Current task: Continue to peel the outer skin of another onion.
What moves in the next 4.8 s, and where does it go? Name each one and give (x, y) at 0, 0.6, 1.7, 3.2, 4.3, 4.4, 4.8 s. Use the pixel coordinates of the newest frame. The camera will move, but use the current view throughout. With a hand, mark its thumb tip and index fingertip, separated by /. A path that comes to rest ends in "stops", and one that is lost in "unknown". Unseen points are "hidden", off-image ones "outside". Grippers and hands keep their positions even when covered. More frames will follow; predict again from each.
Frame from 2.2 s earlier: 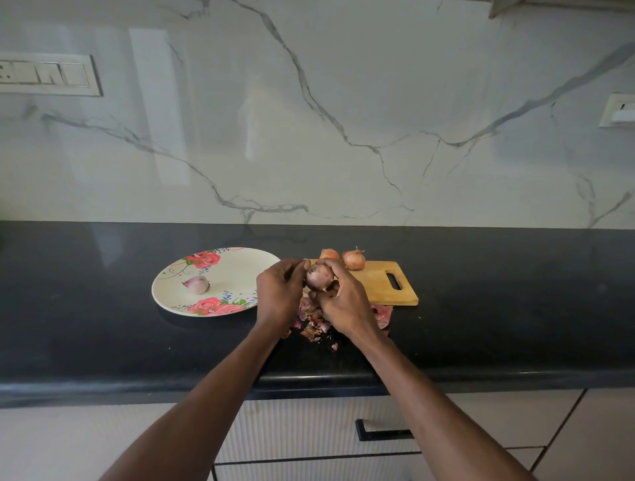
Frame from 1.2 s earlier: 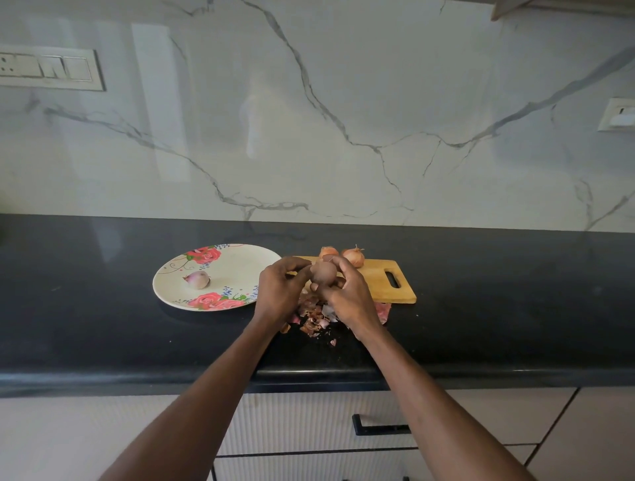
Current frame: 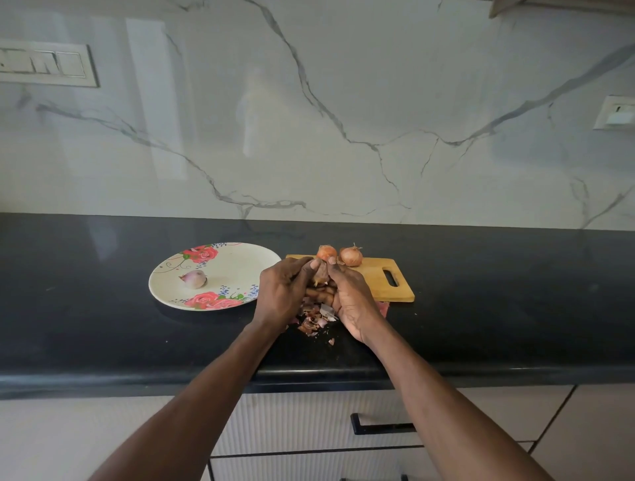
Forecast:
left hand: (313, 261)/(318, 268) (301, 262)/(306, 257) (325, 276)/(327, 260) (323, 284)/(321, 261) (317, 270)/(317, 263) stops
right hand: (328, 259)/(308, 266) (329, 268)/(319, 261) (334, 255)/(321, 261) (329, 264)/(327, 258) (325, 268)/(327, 263) (324, 270)/(324, 267) (326, 268)/(330, 278)

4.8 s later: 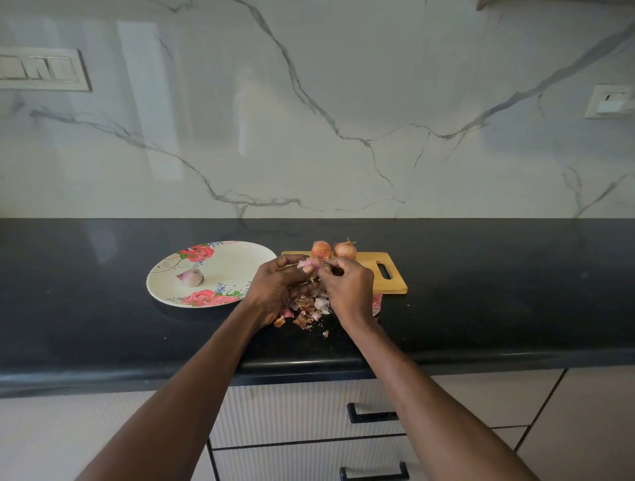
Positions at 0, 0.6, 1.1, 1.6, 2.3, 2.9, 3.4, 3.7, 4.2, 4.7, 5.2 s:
left hand: (313, 267)/(312, 262) (312, 267)/(311, 261) (310, 267)/(311, 263) (304, 263)/(307, 257) (309, 269)/(311, 254) (300, 258)/(301, 255) (309, 264)/(304, 259) (310, 263)/(304, 259) (313, 268)/(310, 263) (309, 261)/(311, 257) (298, 257)/(303, 251)
right hand: (319, 262)/(323, 272) (320, 265)/(321, 260) (320, 271)/(325, 274) (321, 265)/(327, 256) (319, 264)/(324, 265) (317, 263)/(320, 259) (320, 266)/(320, 260) (321, 263)/(320, 259) (321, 265)/(327, 271) stops

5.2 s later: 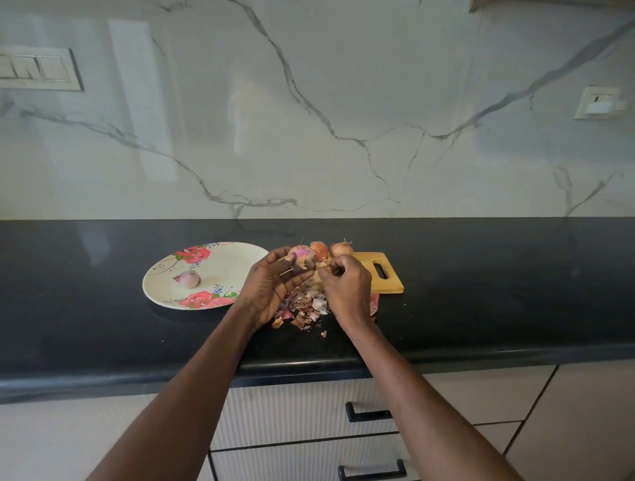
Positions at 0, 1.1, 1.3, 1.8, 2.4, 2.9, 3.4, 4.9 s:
left hand: (296, 258)/(300, 252) (301, 265)/(308, 255) (302, 266)/(309, 257) (301, 265)/(306, 258) (298, 265)/(305, 257) (290, 256)/(297, 257) stops
right hand: (322, 269)/(328, 271) (313, 265)/(315, 269) (310, 266)/(314, 268) (320, 262)/(318, 258) (327, 261)/(323, 262) (330, 271)/(324, 267) (311, 266)/(316, 257) (323, 268)/(321, 262)

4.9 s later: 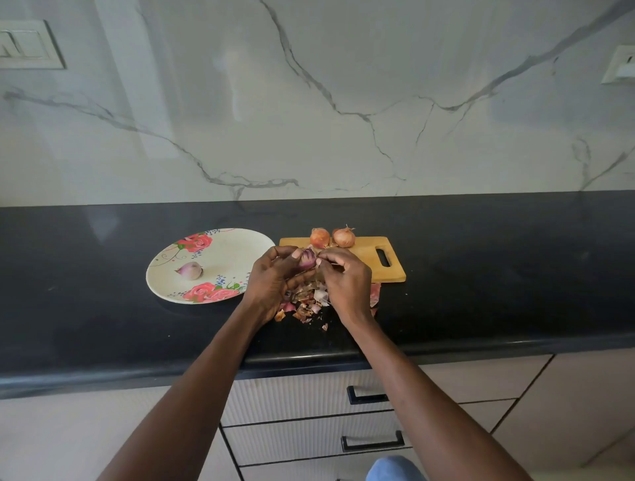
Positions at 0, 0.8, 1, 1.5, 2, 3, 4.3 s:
small partly peeled red onion: (306, 259) (303, 274) (298, 276) (290, 278) stops
left hand: (301, 252)/(300, 253) (301, 274)/(302, 266) (288, 272)/(296, 268) (291, 277)/(290, 266) (293, 280)/(293, 267) (285, 274)/(284, 278) (286, 274)/(280, 274)
right hand: (324, 261)/(322, 254) (323, 270)/(322, 271) (322, 270)/(321, 271) (302, 277)/(304, 266) (311, 278)/(307, 277) (297, 273)/(296, 271) (306, 278)/(306, 271)

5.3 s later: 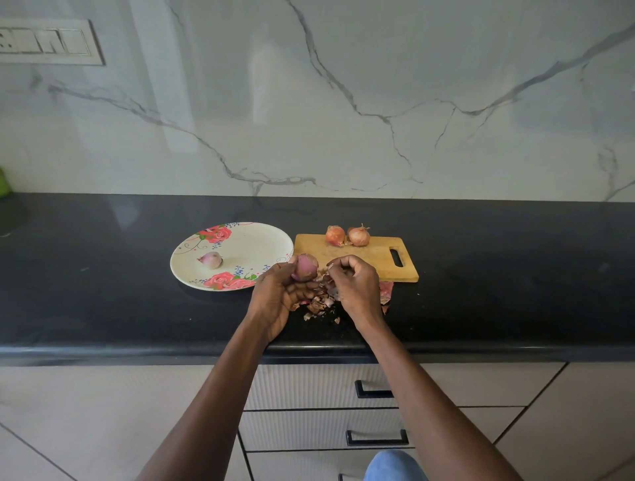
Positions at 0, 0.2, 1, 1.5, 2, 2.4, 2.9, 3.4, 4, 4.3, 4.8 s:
right hand: (331, 266)/(329, 270) (332, 266)/(330, 270) (319, 269)/(320, 260) (324, 272)/(325, 273) (323, 269)/(322, 268) (324, 273)/(321, 273) (312, 270)/(314, 261) (322, 271)/(317, 272) (327, 267)/(320, 270) (328, 267)/(322, 270) (333, 262)/(328, 266)

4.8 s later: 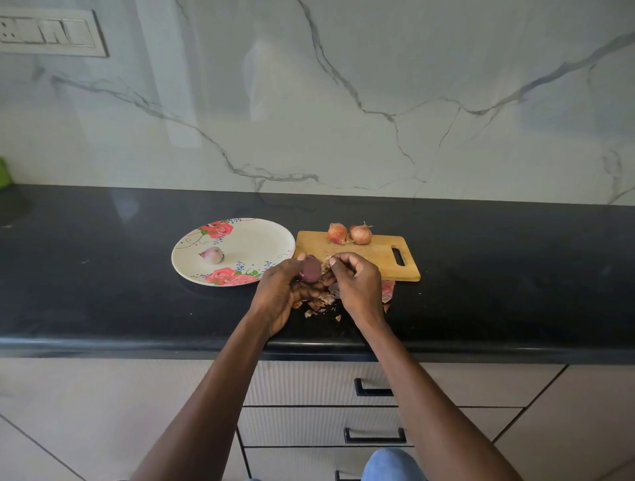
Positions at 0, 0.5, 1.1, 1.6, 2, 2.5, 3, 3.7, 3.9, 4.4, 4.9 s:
left hand: (303, 258)/(314, 268) (298, 256)/(310, 265) (310, 261)/(318, 271) (307, 265)/(318, 274) (301, 261)/(310, 264) (296, 252)/(304, 260) (303, 258)/(315, 264) (297, 257)/(307, 264) (304, 264)/(309, 265) (302, 262)/(311, 268) (298, 251)/(302, 261)
right hand: (335, 259)/(330, 264) (301, 281)/(315, 250) (328, 266)/(323, 262) (339, 262)/(335, 261) (321, 267)/(321, 266) (338, 265)/(333, 255) (321, 269)/(323, 260) (321, 269)/(321, 263) (326, 267)/(322, 264) (333, 263)/(330, 267) (306, 274)/(314, 260)

